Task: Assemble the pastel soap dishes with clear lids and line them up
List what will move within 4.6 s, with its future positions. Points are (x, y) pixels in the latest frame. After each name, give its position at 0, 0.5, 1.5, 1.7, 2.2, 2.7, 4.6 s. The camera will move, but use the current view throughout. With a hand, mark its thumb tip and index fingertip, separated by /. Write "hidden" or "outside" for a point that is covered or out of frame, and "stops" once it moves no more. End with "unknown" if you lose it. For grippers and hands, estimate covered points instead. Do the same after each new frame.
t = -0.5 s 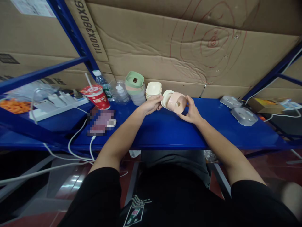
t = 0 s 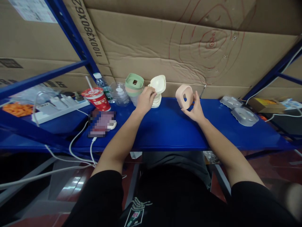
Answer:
pink soap dish shell: (184, 96) (181, 100) (151, 76) (134, 74) (135, 79) stops
cream soap dish base: (158, 84) (152, 88) stops
gray-lavender soap dish shell: (245, 117) (245, 117) (245, 117) (245, 117) (245, 117) (245, 117) (179, 111)
clear plastic lid: (246, 114) (246, 114) (246, 114) (246, 114) (246, 114) (246, 114) (179, 108)
left hand: (155, 94)/(155, 94) (148, 97)/(153, 94) (153, 91)/(150, 87) (141, 87)/(137, 82) (140, 90)/(135, 78) (144, 91)/(137, 79) (169, 109)/(169, 99)
right hand: (181, 111)/(197, 89) (180, 114)/(190, 92) (182, 108)/(192, 90) (182, 108)/(190, 91) (181, 109)/(187, 92) (205, 98)/(215, 90) (179, 115)/(178, 106)

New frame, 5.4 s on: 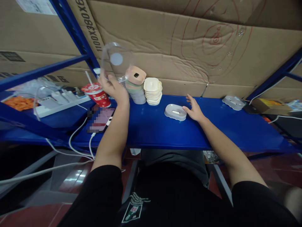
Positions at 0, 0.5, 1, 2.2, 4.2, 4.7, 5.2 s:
gray-lavender soap dish shell: (176, 112) (176, 112) (176, 112) (175, 108) (149, 110) (142, 110) (143, 109)
clear plastic lid: (117, 62) (118, 76) (119, 88) stops
cream soap dish base: hidden hidden hidden (177, 116) (178, 112) (178, 98) (152, 84)
right hand: (183, 108)/(186, 93) (183, 108)/(182, 98) (177, 120)/(177, 104) (178, 116)/(179, 99) (182, 118)/(181, 112) (180, 107)/(181, 105) (156, 91)/(154, 88)

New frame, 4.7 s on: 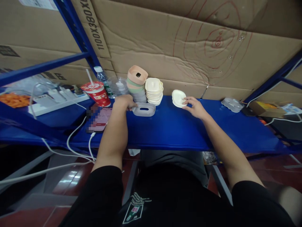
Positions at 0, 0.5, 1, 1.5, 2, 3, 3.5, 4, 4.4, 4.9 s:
cream soap dish base: (179, 98) (154, 84) stops
gray-lavender soap dish shell: (232, 105) (232, 105) (232, 105) (223, 106) (179, 111) (177, 111) (177, 111) (176, 112) (176, 108) (179, 106)
clear plastic lid: (233, 103) (233, 103) (233, 103) (223, 103) (179, 108) (140, 68) (129, 78) (119, 86) stops
left hand: (139, 109)/(132, 108) (146, 108)/(135, 102) (145, 107)/(136, 104) unknown
right hand: (181, 107)/(181, 105) (157, 92)/(155, 88) (194, 96)/(199, 87) (215, 110)/(220, 103) (177, 119)/(172, 108) (182, 104)/(184, 90) (177, 109)/(180, 97) (173, 120)/(174, 104) (174, 116)/(174, 104) (177, 112)/(175, 101)

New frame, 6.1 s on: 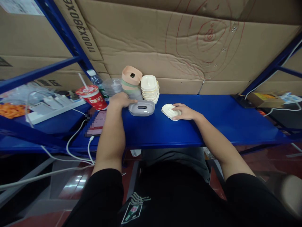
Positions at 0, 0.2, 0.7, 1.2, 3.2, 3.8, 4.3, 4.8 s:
gray-lavender soap dish shell: (142, 113) (142, 113) (142, 113) (142, 113) (156, 113) (158, 112) (161, 110) (161, 110)
gray-lavender soap dish shell: (145, 105) (140, 107) (140, 105) (142, 107) (157, 108) (161, 103) (187, 95) (186, 107)
cream soap dish base: (171, 112) (172, 110) (172, 106) (165, 82) (151, 81) stops
right hand: (172, 121)/(170, 110) (176, 123)/(171, 109) (176, 114)/(176, 112) (166, 93)/(166, 91) (165, 115)/(164, 102) (170, 108)/(169, 100) (199, 87)/(194, 94) (191, 103)/(191, 102)

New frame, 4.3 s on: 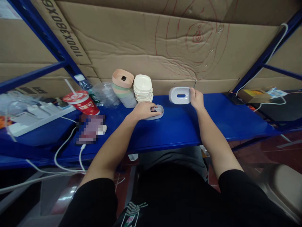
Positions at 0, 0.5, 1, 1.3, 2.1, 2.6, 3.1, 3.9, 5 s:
gray-lavender soap dish shell: (154, 112) (154, 112) (163, 106) (162, 103) (162, 100) stops
gray-lavender soap dish shell: (180, 96) (180, 107) (183, 100) (184, 99) (184, 99) (183, 99) (162, 102) (163, 98) (166, 110)
cream soap dish base: (143, 83) (143, 83) (143, 83) (143, 83) (144, 84) (144, 87) (159, 94) (168, 118) (167, 122)
left hand: (160, 113)/(156, 110) (159, 117)/(155, 114) (162, 118)/(166, 114) (163, 116)/(165, 109) (150, 98)/(148, 89) (143, 97)/(145, 94) (152, 98)/(149, 98) (163, 125)/(158, 123) (162, 119)/(162, 105)
right hand: (191, 87)/(187, 94) (185, 103)/(185, 102) (184, 97)/(187, 95) (168, 109)/(170, 100) (162, 114)/(159, 104) (183, 106)/(183, 102) (161, 106)/(162, 96) (165, 109)/(167, 100) (174, 117)/(170, 108)

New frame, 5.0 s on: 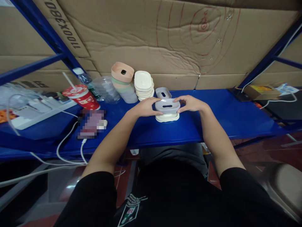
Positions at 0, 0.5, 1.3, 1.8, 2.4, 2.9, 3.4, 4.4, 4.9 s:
gray-lavender soap dish shell: (167, 106) (167, 113) (165, 110) stops
clear plastic lid: (104, 88) (104, 88) (104, 88) (107, 86) (96, 54) (167, 86) (166, 98) (165, 106) (165, 106)
left hand: (162, 115)/(163, 101) (162, 124)/(164, 109) (141, 87)/(139, 86) (109, 87)/(103, 83) (107, 77)/(102, 74) (152, 92)/(148, 89) (159, 93)/(159, 90) (159, 103)/(157, 108) (159, 102)/(156, 109)
right hand: (175, 113)/(171, 104) (176, 120)/(168, 107) (174, 118)/(167, 102) (172, 118)/(166, 102) (169, 113)/(168, 101) (173, 96)/(178, 80) (176, 91)/(179, 101) (170, 99)/(177, 110) (171, 100)/(177, 109)

